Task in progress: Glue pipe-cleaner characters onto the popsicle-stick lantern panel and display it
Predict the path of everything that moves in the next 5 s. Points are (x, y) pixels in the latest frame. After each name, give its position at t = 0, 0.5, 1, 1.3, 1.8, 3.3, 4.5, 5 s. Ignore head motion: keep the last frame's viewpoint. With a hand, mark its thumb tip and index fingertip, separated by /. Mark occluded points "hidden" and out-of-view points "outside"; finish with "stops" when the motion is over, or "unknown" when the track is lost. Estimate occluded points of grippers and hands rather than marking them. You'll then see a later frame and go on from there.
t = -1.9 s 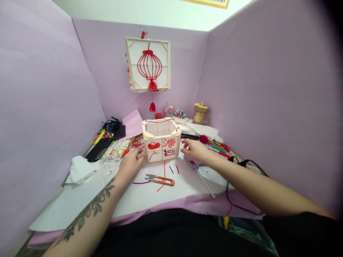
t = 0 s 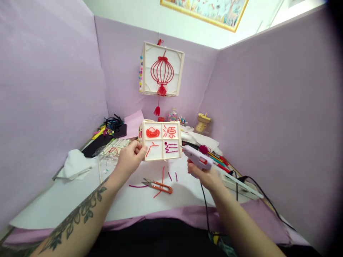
lilac hot glue gun: (198, 158) (188, 156) (186, 155) (185, 154) (185, 156) (184, 160) (184, 162) (187, 163)
right hand: (189, 164)/(188, 164) (180, 159)/(182, 160) unknown

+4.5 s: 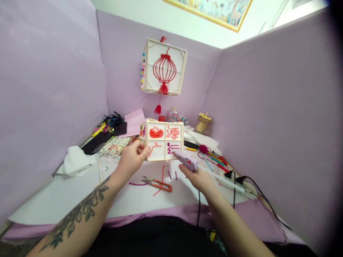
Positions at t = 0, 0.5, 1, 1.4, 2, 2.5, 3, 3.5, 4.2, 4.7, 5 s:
lilac hot glue gun: (187, 161) (191, 162) (200, 156) (191, 170) (188, 173) stops
short purple pipe-cleaner piece: (169, 175) (169, 175) (169, 175) (169, 175) (169, 172) (175, 146) (172, 145) stops
right hand: (181, 165)/(182, 168) (183, 166)/(185, 172) (195, 161)/(199, 153) (197, 172)/(190, 165) (172, 173)/(171, 176) (177, 147)/(180, 151) (175, 141)/(176, 145) (174, 142)/(175, 147) (178, 143)/(175, 143) stops

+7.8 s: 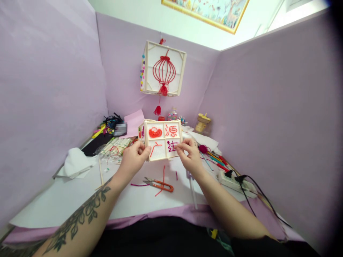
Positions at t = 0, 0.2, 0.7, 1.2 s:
right hand: (178, 147)/(175, 149) (178, 148)/(175, 149) (178, 147)/(174, 147) (182, 144)/(177, 142)

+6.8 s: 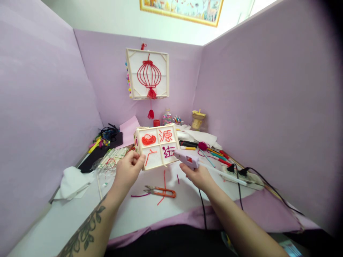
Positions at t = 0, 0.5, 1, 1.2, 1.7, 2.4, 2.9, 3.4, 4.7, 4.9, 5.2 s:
lilac hot glue gun: (186, 160) (187, 162) (187, 163) (187, 163) (188, 162) (194, 170) (190, 175) stops
short purple pipe-cleaner piece: (178, 179) (178, 179) (178, 179) (178, 179) (178, 179) (178, 179) (178, 181) (181, 170) (171, 151) stops

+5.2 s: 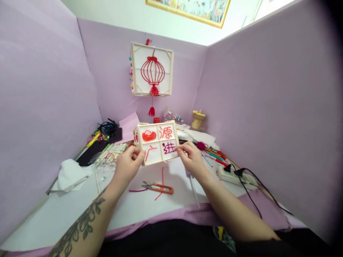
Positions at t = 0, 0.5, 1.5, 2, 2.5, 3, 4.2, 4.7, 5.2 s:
right hand: (178, 149)/(176, 152) (175, 149)/(175, 152) (173, 142)/(173, 144) (173, 142)/(174, 145) (173, 142)/(173, 145) (173, 140)/(173, 145) (176, 150)/(173, 152) (176, 147)/(173, 148) (176, 145)/(173, 147)

